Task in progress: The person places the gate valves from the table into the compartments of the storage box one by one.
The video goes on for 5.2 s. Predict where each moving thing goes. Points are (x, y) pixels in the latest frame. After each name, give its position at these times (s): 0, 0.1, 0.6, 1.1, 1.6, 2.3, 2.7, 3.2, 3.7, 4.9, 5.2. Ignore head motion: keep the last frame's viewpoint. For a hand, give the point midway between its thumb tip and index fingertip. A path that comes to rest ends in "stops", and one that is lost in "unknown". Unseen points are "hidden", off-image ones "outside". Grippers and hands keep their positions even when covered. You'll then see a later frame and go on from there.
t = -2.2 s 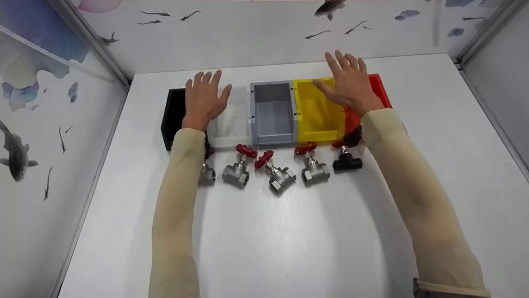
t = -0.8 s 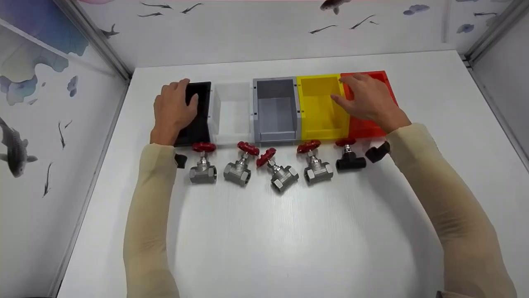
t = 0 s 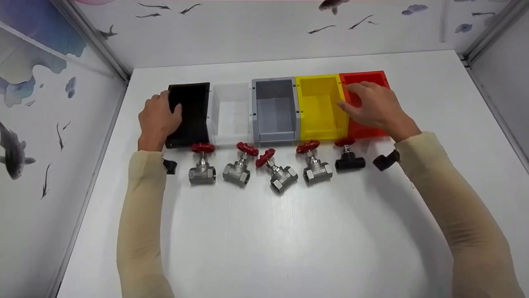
left hand: (179, 101) (178, 103) (176, 112) (171, 117) stops
right hand: (345, 100) (347, 101) (351, 108) (354, 112) (359, 118) (359, 131) (360, 135) (359, 143) (357, 148) (349, 150) (345, 149)

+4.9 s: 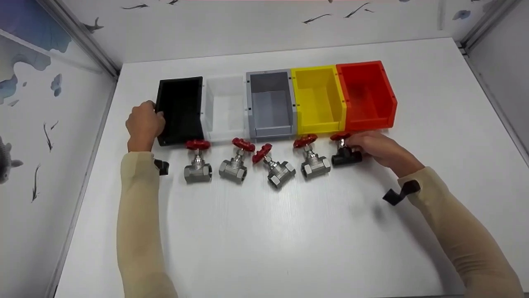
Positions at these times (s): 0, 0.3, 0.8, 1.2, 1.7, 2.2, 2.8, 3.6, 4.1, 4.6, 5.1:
black gate valve with red handwheel: (345, 151) (344, 153) (346, 152) (348, 151) (348, 151) (350, 147) (357, 143) (363, 133) (364, 127) (368, 120) (371, 114)
right hand: (346, 143) (343, 142) (340, 145) (342, 145) (342, 146) (344, 143) (352, 140) (357, 130) (358, 124) (363, 117) (366, 110)

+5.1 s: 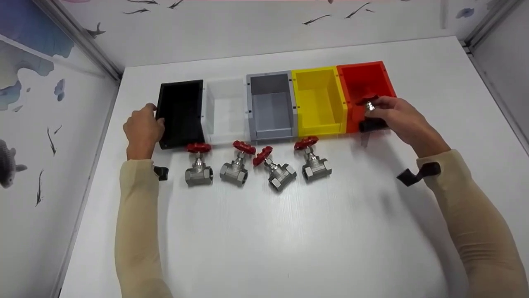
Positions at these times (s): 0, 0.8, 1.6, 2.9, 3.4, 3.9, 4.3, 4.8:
black gate valve with red handwheel: (372, 115) (372, 101) (367, 95) (362, 98) stops
right hand: (367, 112) (366, 97) (363, 90) (359, 95) (358, 96) (357, 98) stops

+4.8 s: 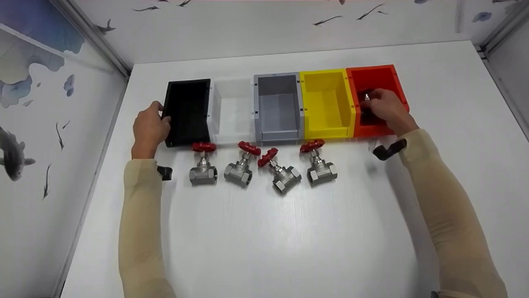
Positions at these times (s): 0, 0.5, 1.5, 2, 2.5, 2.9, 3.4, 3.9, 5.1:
right hand: (365, 104) (365, 102) (364, 103) (365, 102) (366, 102) (366, 100) (369, 97) (367, 97) (352, 118)

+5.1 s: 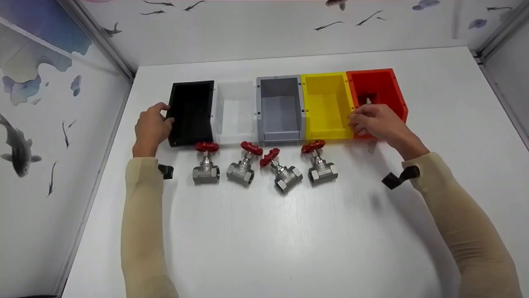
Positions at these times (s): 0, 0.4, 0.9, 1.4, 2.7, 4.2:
right hand: (352, 119) (350, 127) (341, 137) (334, 146) (328, 152) (320, 157)

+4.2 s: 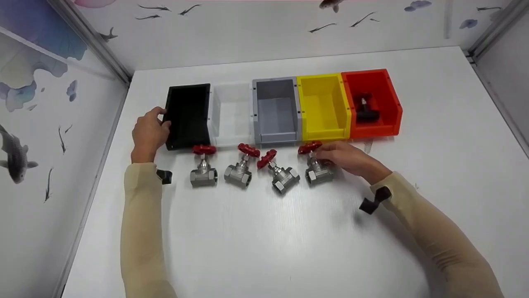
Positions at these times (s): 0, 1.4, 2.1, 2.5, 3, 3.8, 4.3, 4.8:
silver gate valve with red handwheel: (316, 165) (318, 165) (320, 162) (323, 161) (323, 158) (326, 142) (331, 131) (333, 127)
right hand: (317, 158) (317, 161) (313, 163) (314, 159) (317, 156) (321, 139) (326, 123) (328, 119)

